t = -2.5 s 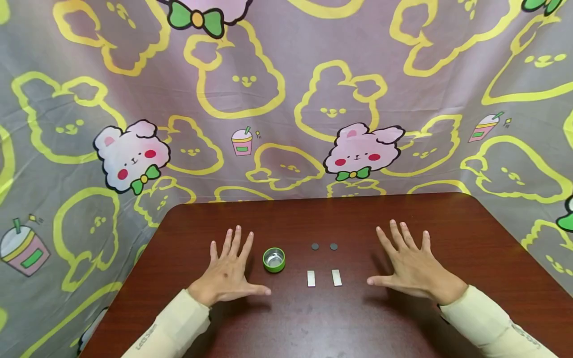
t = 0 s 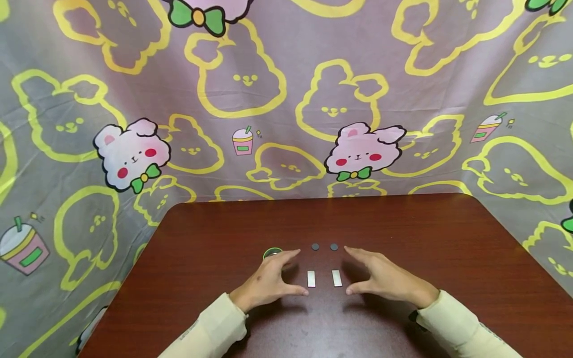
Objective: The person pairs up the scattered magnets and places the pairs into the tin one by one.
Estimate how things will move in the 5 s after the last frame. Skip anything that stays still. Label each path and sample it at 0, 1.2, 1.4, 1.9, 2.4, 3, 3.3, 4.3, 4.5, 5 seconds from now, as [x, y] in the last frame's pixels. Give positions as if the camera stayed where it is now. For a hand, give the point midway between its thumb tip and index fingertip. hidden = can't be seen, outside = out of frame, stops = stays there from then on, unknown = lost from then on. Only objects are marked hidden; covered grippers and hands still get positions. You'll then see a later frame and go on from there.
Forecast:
left hand: [304, 272] [313, 273] [313, 274] [314, 277] [315, 275] [320, 275] [323, 275] [308, 265] [300, 260] [278, 253]
right hand: [345, 270] [337, 275] [336, 277] [336, 279] [332, 278] [330, 278] stops

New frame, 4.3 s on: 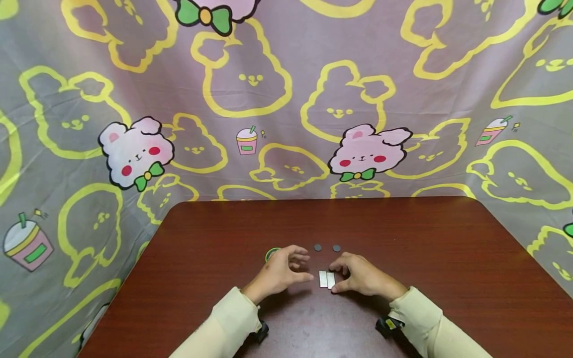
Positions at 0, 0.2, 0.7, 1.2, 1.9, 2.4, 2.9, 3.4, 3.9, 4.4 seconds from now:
silver rectangular magnet: [323, 278] [323, 278] [323, 278] [323, 279] [323, 278] [324, 276] [323, 271] [318, 261] [311, 256] [301, 253]
silver rectangular magnet: [330, 280] [331, 280] [331, 280] [331, 280] [331, 279] [332, 278] [331, 272] [326, 262] [318, 256] [308, 253]
left hand: [311, 266] [303, 262] [281, 254] [273, 254] [275, 258] stops
right hand: [330, 282] [330, 282] [330, 282] [329, 283] [331, 285] [330, 278] [328, 272] [324, 262] [316, 257] [306, 254]

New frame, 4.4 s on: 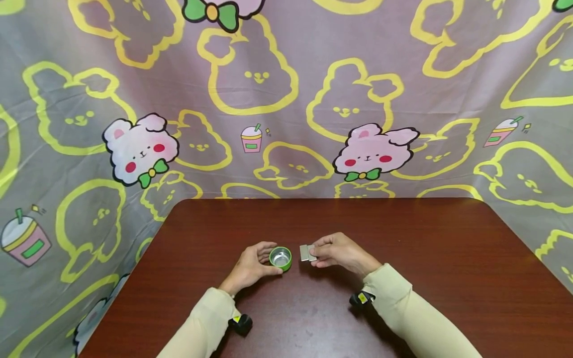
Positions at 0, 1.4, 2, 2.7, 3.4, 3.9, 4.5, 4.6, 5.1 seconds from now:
silver rectangular magnet: [304, 253] [288, 255] [282, 258] [280, 259] [279, 258] [280, 258] hidden hidden hidden
silver rectangular magnet: [312, 253] [295, 256] [289, 257] [285, 259] [285, 259] [285, 258] hidden hidden hidden
left hand: [280, 259] [281, 259] [280, 260] [281, 260] [281, 260] [282, 254] [304, 247] [307, 247] [321, 247]
right hand: [310, 254] [292, 256] [287, 255] [287, 259] [287, 259] [298, 254] [324, 255] [327, 254] [339, 251]

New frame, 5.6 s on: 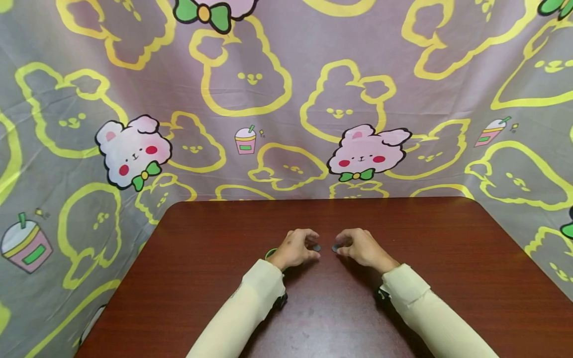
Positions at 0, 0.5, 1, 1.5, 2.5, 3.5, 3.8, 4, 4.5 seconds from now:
left hand: [320, 247] [319, 247] [319, 247] [321, 248] [321, 245] [292, 252] [288, 256] [284, 257] [280, 261]

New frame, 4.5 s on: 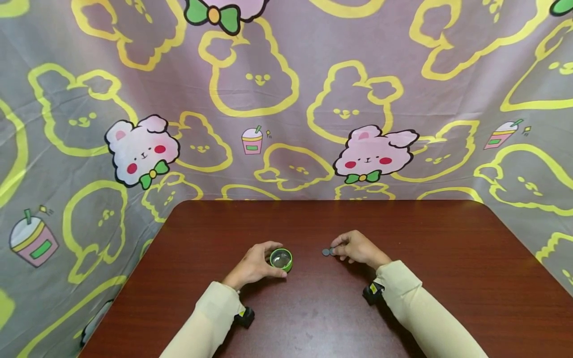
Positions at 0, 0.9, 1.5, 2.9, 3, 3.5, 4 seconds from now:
dark round magnet: [326, 252] [330, 251] [332, 250] [308, 247] [306, 248] [296, 252] [287, 255]
dark round magnet: [332, 251] [335, 249] [336, 248] [312, 246] [310, 246] [300, 250] [293, 252]
right hand: [332, 252] [334, 250] [335, 251] [311, 246] [309, 247] [299, 251] [294, 254]

